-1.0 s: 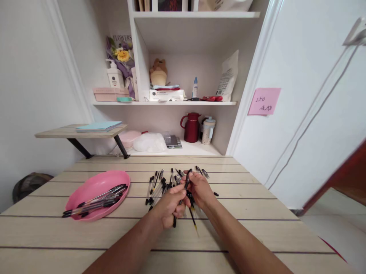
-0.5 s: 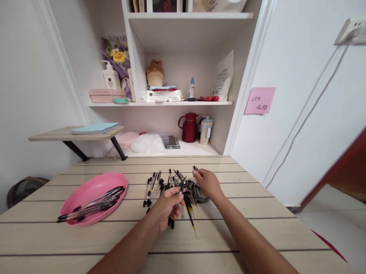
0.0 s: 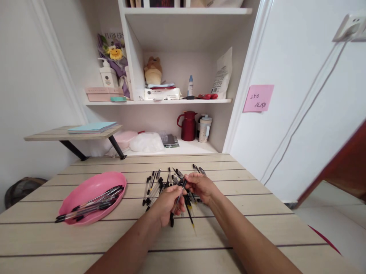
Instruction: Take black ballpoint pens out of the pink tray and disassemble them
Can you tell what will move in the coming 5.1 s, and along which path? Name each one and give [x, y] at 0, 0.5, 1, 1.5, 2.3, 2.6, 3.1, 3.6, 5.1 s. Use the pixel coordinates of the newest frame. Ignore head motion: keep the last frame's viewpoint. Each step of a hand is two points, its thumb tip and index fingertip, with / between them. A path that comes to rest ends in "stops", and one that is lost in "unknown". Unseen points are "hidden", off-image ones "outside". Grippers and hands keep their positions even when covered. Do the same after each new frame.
black ballpoint pen: [178, 200] [176, 199] [176, 200] [176, 201] [174, 201] [170, 201] [164, 199] hidden hidden
black ballpoint pen: hidden hidden hidden hidden hidden hidden hidden [106, 195] [175, 208]
pen ink refill: hidden hidden hidden hidden hidden [201, 170] [191, 180] hidden hidden
left hand: [184, 187]/[184, 194] [182, 187]/[183, 194] [181, 186]/[181, 193] [182, 186]/[182, 193] [181, 185]/[182, 193] [179, 190]/[178, 195] [169, 185]/[168, 186] [113, 186]/[117, 182] [185, 197]/[182, 193]
right hand: [184, 176]/[188, 181] [182, 178]/[181, 182] [182, 176]/[181, 181] [181, 178]/[183, 181] [184, 180]/[184, 182] [208, 163]/[210, 166] [194, 179]/[196, 183] [195, 177]/[193, 180] [197, 180]/[201, 182]

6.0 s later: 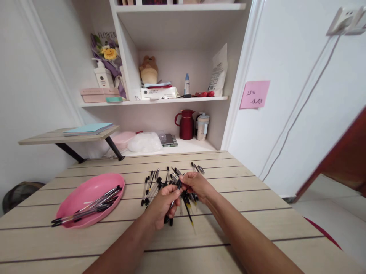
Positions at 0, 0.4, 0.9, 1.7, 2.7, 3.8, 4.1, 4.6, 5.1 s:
black ballpoint pen: [173, 203] [173, 201] [173, 201] [164, 197] hidden hidden hidden hidden hidden
black ballpoint pen: hidden hidden hidden hidden [101, 187] [172, 208] [173, 205] stops
left hand: [182, 191]/[179, 194] [181, 190]/[180, 193] [180, 190]/[179, 192] [173, 188]/[173, 188] [104, 187]/[102, 189] [180, 199]/[179, 195] [181, 199]/[179, 193] [179, 193]/[181, 194] [177, 191]/[180, 194]
right hand: [179, 176]/[184, 183] [180, 176]/[181, 180] [181, 175]/[180, 177] [196, 173]/[197, 177] [191, 173]/[190, 178] [191, 173]/[195, 175] [177, 178]/[183, 185] [179, 175]/[181, 181] [180, 176]/[182, 181]

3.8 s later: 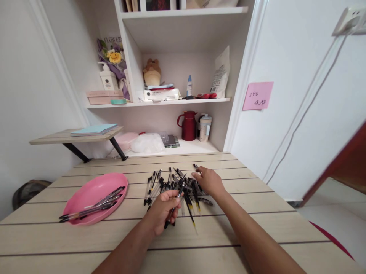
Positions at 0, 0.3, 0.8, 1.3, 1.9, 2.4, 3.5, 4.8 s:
black ballpoint pen: [174, 208] [175, 205] [176, 204] [173, 203] [172, 205] [171, 205] [156, 186] hidden
left hand: [182, 199]/[181, 195] [183, 199]/[181, 193] [180, 193]/[183, 194] [179, 191]/[182, 194] [179, 192]/[182, 197] [177, 192]/[180, 196] [159, 183]/[161, 182] [171, 198]/[169, 194]
right hand: [193, 174]/[197, 176] [179, 178]/[185, 186] [181, 175]/[183, 181] [182, 176]/[184, 181] [180, 179]/[180, 181] [186, 174]/[186, 170] [196, 173]/[193, 170] [172, 175]/[173, 180]

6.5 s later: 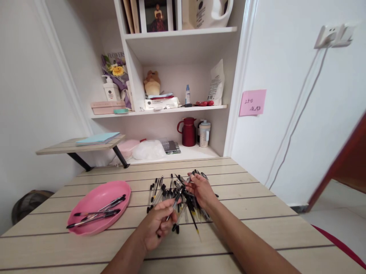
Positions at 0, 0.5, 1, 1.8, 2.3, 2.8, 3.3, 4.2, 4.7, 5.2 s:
black ballpoint pen: [171, 211] [172, 208] [170, 210] [169, 213] [170, 212] [169, 207] [172, 210] [170, 203] hidden hidden
black ballpoint pen: hidden hidden hidden hidden hidden hidden hidden hidden [109, 206] [108, 191]
clear and black pen cap: hidden hidden hidden hidden hidden hidden hidden hidden [120, 200] [118, 183]
left hand: [175, 208]/[177, 202] [178, 206]/[176, 199] [176, 200]/[174, 206] [174, 199]/[176, 207] [177, 201]/[174, 209] [176, 198]/[175, 201] [176, 198]/[179, 205] [175, 188]/[174, 194] [113, 202]/[114, 201] [120, 186]/[118, 190]
right hand: [188, 177]/[189, 179] [179, 185]/[183, 192] [179, 185]/[181, 188] [177, 186]/[179, 191] [177, 186]/[177, 188] [177, 184]/[177, 190] [188, 170]/[187, 173] [184, 182]/[185, 184] [192, 179]/[195, 186] [187, 180]/[191, 186]

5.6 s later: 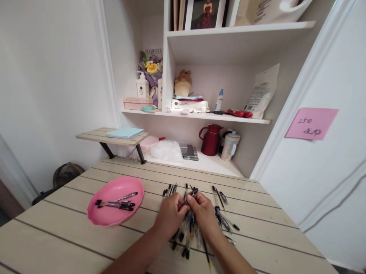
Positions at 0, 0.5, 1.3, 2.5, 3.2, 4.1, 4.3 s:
black ballpoint pen: [182, 204] [178, 211] [176, 220] [182, 222] [184, 234] [180, 231] [175, 226]
pen ink refill: hidden hidden hidden hidden hidden [194, 203] [205, 195]
left hand: [188, 208]/[185, 211] [185, 208]/[185, 208] [183, 206]/[189, 216] [186, 206]/[190, 216] [192, 214]/[197, 224] [190, 213]/[193, 220] [187, 213]/[187, 218]
right hand: [187, 197]/[186, 200] [196, 199]/[199, 198] [191, 200]/[191, 203] [192, 197]/[187, 200] [199, 190]/[196, 194] [199, 190]/[201, 197] [219, 183]/[218, 188]

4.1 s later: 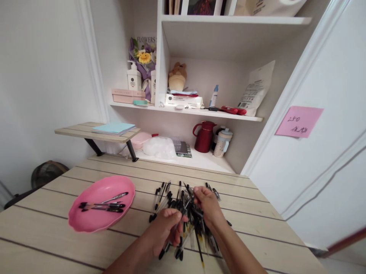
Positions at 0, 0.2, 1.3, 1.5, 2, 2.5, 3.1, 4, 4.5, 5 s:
black ballpoint pen: [173, 233] [168, 228] [169, 217] [171, 218] hidden hidden hidden hidden hidden hidden
black ballpoint pen: [113, 199] [113, 199] [113, 199] [113, 199] [113, 199] [147, 183] [177, 212] stops
pen ink refill: [188, 202] [198, 193] [188, 203] hidden hidden hidden hidden hidden hidden hidden
left hand: [184, 213]/[186, 220] [181, 213]/[180, 218] [174, 207]/[176, 207] [176, 204]/[178, 207] [118, 196]/[119, 193] [154, 184]/[153, 181] [182, 209]/[180, 215] [183, 210]/[186, 213] [181, 210]/[186, 216] [181, 213]/[186, 216]
right hand: [193, 188]/[195, 195] [214, 180]/[212, 186] [188, 197]/[193, 205] [185, 201]/[191, 209] [196, 191]/[196, 200] [189, 191]/[187, 198] [185, 194]/[184, 201] [188, 196]/[184, 190] [188, 196]/[183, 193] [193, 192]/[189, 188]

